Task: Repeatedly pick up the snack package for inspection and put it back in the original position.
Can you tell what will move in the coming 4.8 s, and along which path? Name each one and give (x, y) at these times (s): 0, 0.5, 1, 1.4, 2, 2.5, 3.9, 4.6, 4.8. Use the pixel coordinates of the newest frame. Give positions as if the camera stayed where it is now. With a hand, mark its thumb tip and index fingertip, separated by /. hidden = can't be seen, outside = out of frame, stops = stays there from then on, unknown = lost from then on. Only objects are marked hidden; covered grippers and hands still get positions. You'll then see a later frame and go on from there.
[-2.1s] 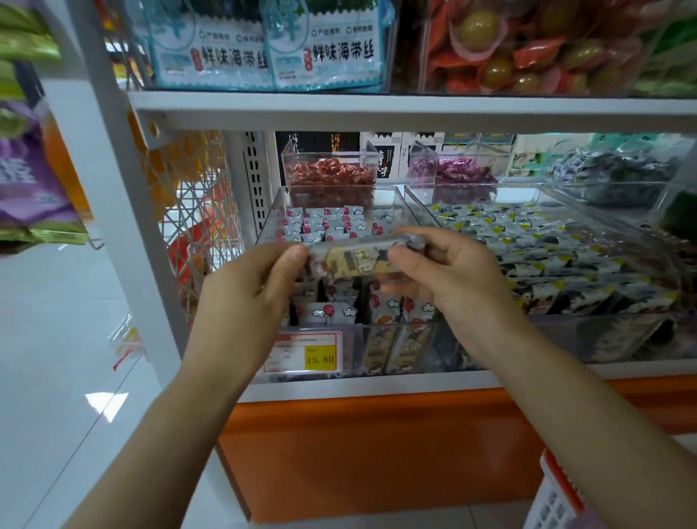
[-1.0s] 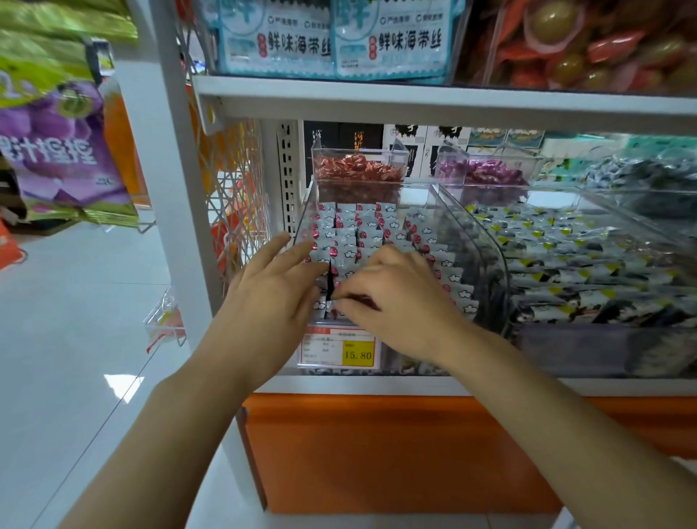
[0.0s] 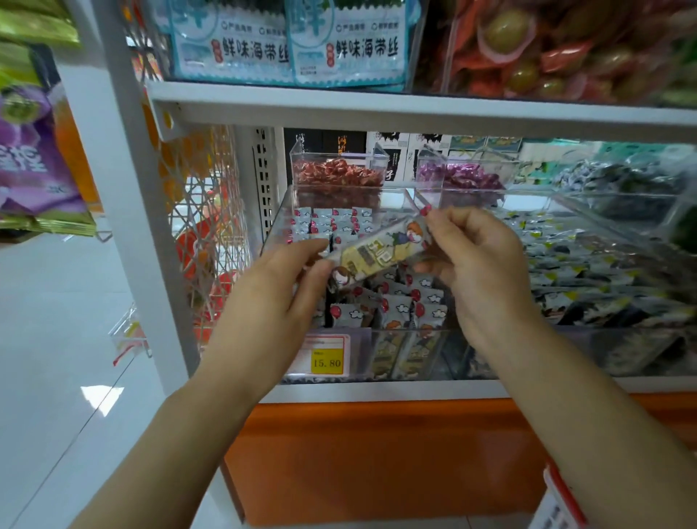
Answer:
small cartoon-printed snack packet: (378, 251) (398, 251) (410, 269) (408, 269) (402, 289) (391, 259) (314, 272) (318, 296) (318, 296)
left hand: (334, 257)/(336, 233) (329, 246)/(336, 252) (361, 255)/(355, 237) (373, 283)/(382, 223) (363, 263)/(370, 283) (364, 267)/(354, 232) (299, 302)/(299, 304) (281, 278)/(293, 264) (296, 279)/(305, 264)
right hand: (429, 216)/(420, 225) (442, 246)/(429, 257) (440, 246)/(430, 256) (423, 261)/(418, 257) (419, 261)/(409, 261) (426, 264)/(414, 238) (302, 273)/(313, 256) (310, 276)/(312, 269) (307, 262)/(310, 264)

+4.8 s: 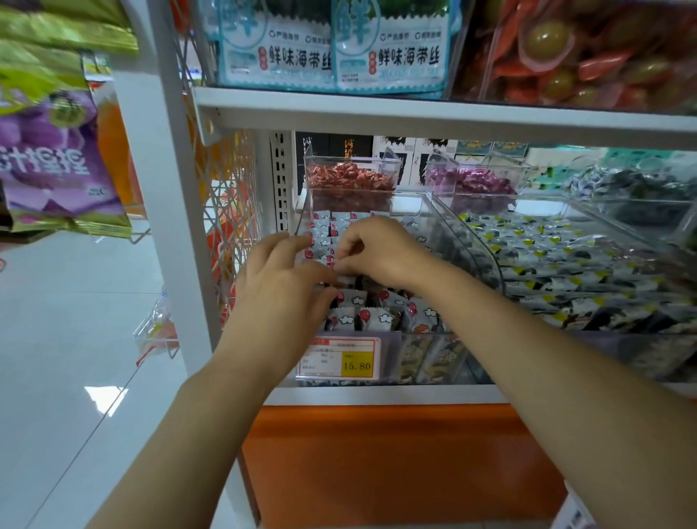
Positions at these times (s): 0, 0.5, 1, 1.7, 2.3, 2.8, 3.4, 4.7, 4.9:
small cartoon-printed snack packet: (346, 277) (392, 244) (410, 252) (436, 250) (442, 255) (459, 278) (446, 288) (362, 263) (341, 286)
left hand: (326, 281)/(334, 266) (349, 284)/(347, 283) (328, 280)/(329, 278) (369, 246)/(373, 245) (380, 244)/(375, 246) (411, 284)/(424, 223) (401, 256)/(400, 288) (349, 298)/(340, 270) (340, 291)/(328, 256)
right hand: (333, 265)/(336, 267) (425, 207)/(424, 212) (448, 218)/(446, 224) (474, 243)/(479, 249) (471, 250)/(477, 248) (457, 255)/(463, 270) (448, 257)/(438, 267) (336, 266)/(345, 237) (343, 274)/(337, 279)

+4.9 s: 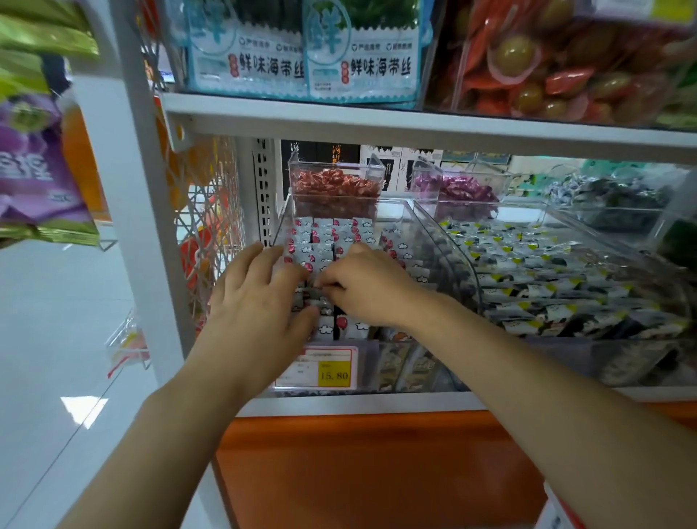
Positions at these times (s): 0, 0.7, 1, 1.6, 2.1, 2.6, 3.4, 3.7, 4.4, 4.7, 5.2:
small cartoon-printed snack packet: hidden (326, 256) (381, 250) (407, 272) (404, 268) (399, 277) (398, 311) (407, 300) (396, 290) (391, 277) (398, 243)
left hand: (317, 300)/(305, 263) (290, 274)/(293, 235) (336, 257)/(321, 218) (346, 265)/(356, 266) (344, 254)/(361, 253) (363, 271)/(372, 244) (373, 277)/(365, 316) (387, 289)/(385, 284) (365, 277)/(373, 269) (354, 259)/(368, 263) (332, 279)/(333, 255)
right hand: (322, 282)/(316, 287) (323, 227)/(327, 230) (432, 228)/(436, 232) (462, 254)/(464, 268) (459, 253)/(461, 268) (436, 267)/(436, 269) (424, 275)/(422, 290) (430, 270)/(425, 290) (447, 269)/(418, 277) (421, 281)/(414, 247) (412, 225)/(423, 222)

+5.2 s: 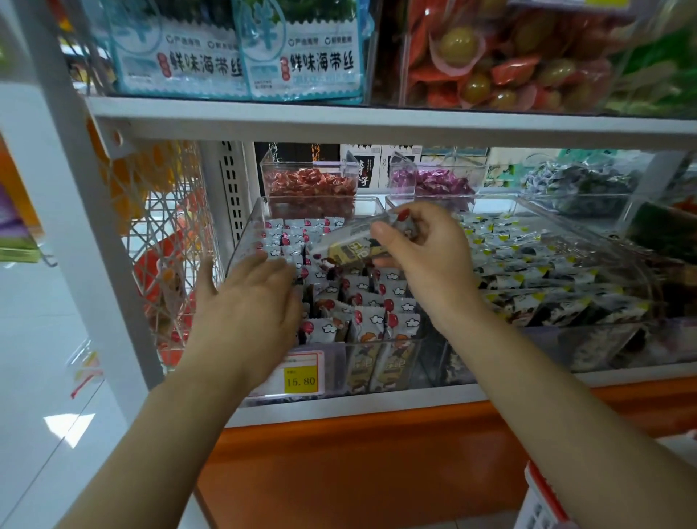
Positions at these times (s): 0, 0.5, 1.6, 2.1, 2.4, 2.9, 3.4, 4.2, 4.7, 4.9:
small cartoon-printed snack packet: (360, 242) (293, 252) hidden hidden hidden hidden hidden hidden hidden hidden
small cartoon-printed snack packet: hidden hidden (332, 235) (357, 267) (354, 269) (353, 263) (357, 257) (354, 267) (347, 269) (355, 273)
left hand: (295, 283)/(298, 258) (291, 299)/(284, 266) (271, 265)/(264, 223) (296, 263)/(308, 266) (294, 261)/(305, 270) (296, 260)/(299, 245) (299, 261)/(312, 260) (291, 255)/(307, 253) (313, 276)/(316, 236) (340, 283)/(343, 244)
right hand: (374, 224)/(384, 220) (273, 259)/(288, 250) (372, 203)/(373, 209) (411, 248)/(405, 250) (407, 258)/(408, 264) (407, 255)/(397, 250) (402, 251)/(416, 261) (415, 255)/(408, 256) (396, 255)/(384, 237) (388, 265)/(377, 249)

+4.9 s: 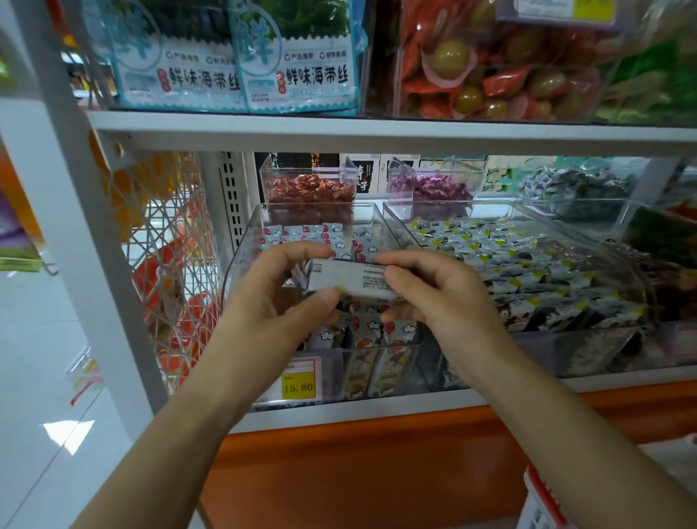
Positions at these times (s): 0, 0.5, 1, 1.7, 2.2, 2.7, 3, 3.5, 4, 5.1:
small cartoon-printed snack packet: (351, 280) (359, 293) (354, 287) (310, 228) (288, 256) hidden hidden hidden hidden hidden
small cartoon-printed snack packet: hidden hidden hidden hidden hidden (290, 250) (315, 218) (361, 273) (353, 272) (363, 272)
left hand: (336, 290)/(338, 252) (334, 296)/(334, 246) (327, 282)/(331, 251) (288, 286)/(269, 251) (286, 294)/(263, 242) (288, 293)/(265, 243) (269, 271)/(259, 236) (306, 266)/(330, 278) (289, 262)/(297, 274) (310, 276)/(314, 264)
right hand: (383, 272)/(372, 256) (377, 275)/(376, 277) (376, 276)/(371, 267) (301, 222)/(314, 203) (287, 239)/(290, 249) (286, 239)/(288, 242) (347, 185)/(349, 193) (409, 250)/(406, 257) (410, 257)/(409, 261) (416, 254)/(406, 262)

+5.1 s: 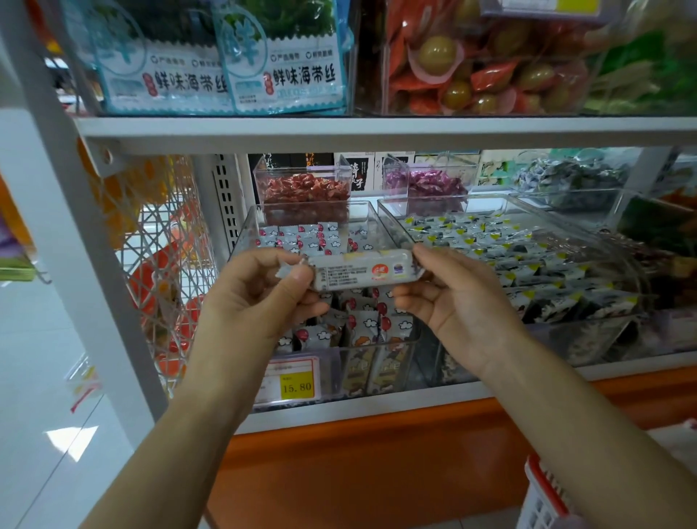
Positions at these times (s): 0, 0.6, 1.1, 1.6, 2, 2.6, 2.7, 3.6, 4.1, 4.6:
small cartoon-printed snack packet: (357, 270) (348, 278) (356, 289) (349, 280) (340, 239) (286, 257) hidden hidden hidden hidden
small cartoon-printed snack packet: hidden hidden hidden hidden hidden hidden hidden (336, 248) (357, 277) (347, 278)
left hand: (303, 277)/(308, 264) (299, 271)/(325, 283) (323, 294)/(334, 252) (314, 280)/(331, 268) (275, 268)/(252, 223) (287, 287)/(259, 234) (289, 287)/(261, 236) (291, 268)/(275, 229) (305, 279)/(307, 277) (287, 262)/(308, 260)
right hand: (409, 251)/(400, 259) (396, 269)/(394, 258) (375, 273)/(370, 276) (378, 275)/(370, 260) (359, 231)/(367, 215) (279, 244)/(282, 254) (290, 224)/(279, 229) (378, 226)/(379, 226) (407, 258)/(409, 271) (395, 268)/(387, 259)

